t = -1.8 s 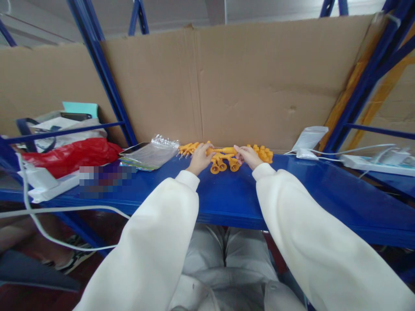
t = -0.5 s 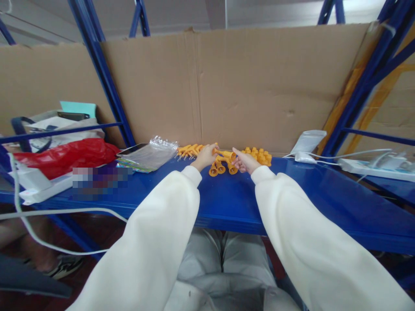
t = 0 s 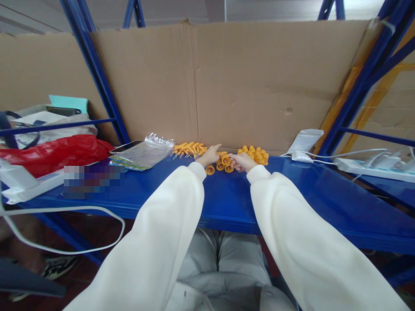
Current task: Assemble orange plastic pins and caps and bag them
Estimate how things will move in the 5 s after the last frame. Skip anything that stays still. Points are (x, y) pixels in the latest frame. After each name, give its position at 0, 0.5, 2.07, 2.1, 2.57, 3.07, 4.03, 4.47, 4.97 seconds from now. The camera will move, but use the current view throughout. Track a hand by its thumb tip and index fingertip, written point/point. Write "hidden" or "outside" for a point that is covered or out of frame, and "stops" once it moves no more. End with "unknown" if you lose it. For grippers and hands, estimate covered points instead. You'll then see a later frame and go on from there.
clear plastic bag with printed header: (144, 152) (144, 152) (144, 152) (144, 152) (146, 151) (143, 151) (193, 154) (189, 159) (191, 159)
left hand: (217, 155)/(221, 145) (214, 170)/(215, 159) (161, 162)/(155, 161) (160, 162)/(154, 162) (158, 159)/(157, 161) (160, 161)/(159, 160) (195, 168)/(202, 171) (203, 173)/(205, 165) (194, 174)/(195, 177)
right hand: (223, 149)/(225, 160) (229, 155)/(228, 156) (227, 163)/(225, 153) stops

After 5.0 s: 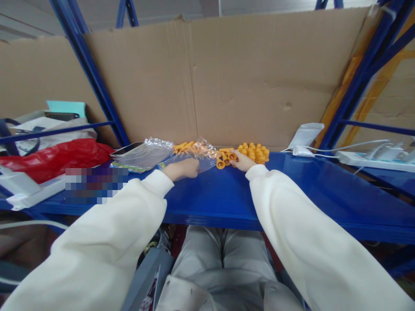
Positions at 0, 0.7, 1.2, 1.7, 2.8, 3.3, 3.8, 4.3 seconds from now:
clear plastic bag with printed header: (191, 159) (190, 159) (191, 158) (191, 149) (191, 160) (186, 162) stops
orange pin with cap: (224, 151) (224, 151) (224, 151) (224, 151) (227, 138) (221, 150) (213, 159) (207, 167)
left hand: (195, 174)/(196, 176) (200, 165)/(208, 156) (200, 157)/(200, 159) (202, 155)/(202, 154) (200, 161)/(201, 164) (203, 157)/(201, 162) (206, 159)/(204, 164) (206, 158)/(206, 162)
right hand: (230, 161)/(225, 150) (231, 161)/(226, 151) (230, 161)/(225, 151) (227, 159)/(225, 151) (232, 142)/(232, 137) (223, 151)/(220, 147) (212, 160)/(210, 156) (206, 171)/(206, 166)

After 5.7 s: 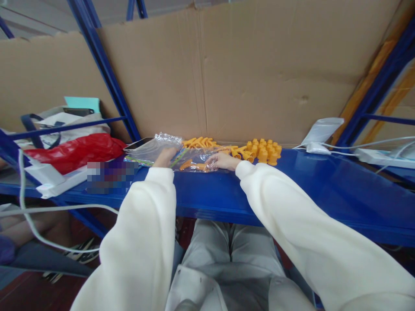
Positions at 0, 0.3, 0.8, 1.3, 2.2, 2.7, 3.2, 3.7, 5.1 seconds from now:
clear plastic bag with printed header: (196, 160) (197, 160) (197, 160) (197, 161) (198, 161) (204, 162) (205, 161) (205, 160) (204, 164)
orange pin with cap: hidden hidden hidden hidden hidden (233, 152) (233, 152) (235, 150) (217, 156)
right hand: (207, 168)/(204, 166) (204, 168)/(202, 165) (199, 165)/(203, 161) (197, 166)/(200, 162) (201, 166)/(198, 163) (235, 146)/(230, 147) (235, 160)/(232, 154) (242, 150)/(239, 145) (220, 158)/(219, 151)

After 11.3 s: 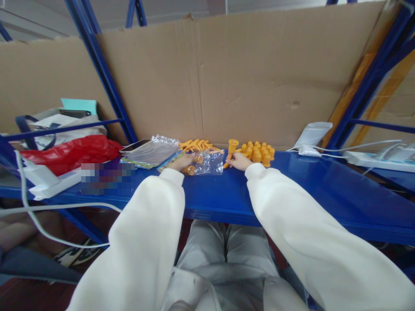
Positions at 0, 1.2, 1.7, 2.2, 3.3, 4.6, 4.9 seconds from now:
clear plastic bag with printed header: (200, 162) hidden (200, 163) (204, 166) (205, 165) stops
orange pin with cap: (188, 170) hidden (189, 170) (193, 172) (194, 171) (196, 171) (199, 172)
orange pin with cap: (196, 159) hidden (196, 160) (201, 161) (202, 160) (204, 160) (206, 162)
orange pin with cap: (231, 152) (218, 157) (221, 158) (218, 155) stops
right hand: (225, 160)/(226, 160) (229, 157)/(226, 157) (231, 155)/(229, 155) (225, 156)/(223, 156) (222, 156)/(221, 153) stops

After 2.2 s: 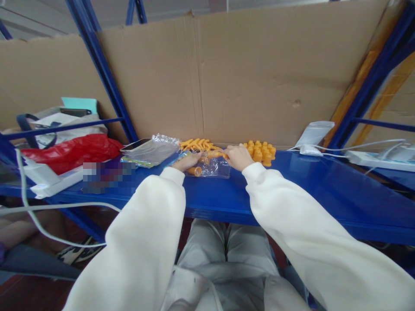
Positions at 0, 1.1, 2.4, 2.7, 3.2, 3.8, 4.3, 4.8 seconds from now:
orange pin with cap: (193, 171) (195, 170) (197, 170) (200, 171) (201, 171) stops
orange pin with cap: (219, 155) (220, 152) (218, 152) (219, 154) (217, 156) (216, 159) (216, 162) (215, 163)
left hand: (201, 152)/(205, 155) (210, 146)/(212, 148) (206, 148)/(205, 152) (210, 147)/(209, 152) (211, 147)/(210, 152) (211, 147)/(211, 151) (208, 152)/(207, 151) (208, 152)/(208, 151)
right hand: (226, 155)/(224, 155) (223, 155)/(221, 152) (222, 156)/(219, 151) (221, 157)/(219, 154) (223, 158)/(213, 154) (222, 159)/(213, 155) (218, 166)/(215, 162) (218, 168)/(221, 166)

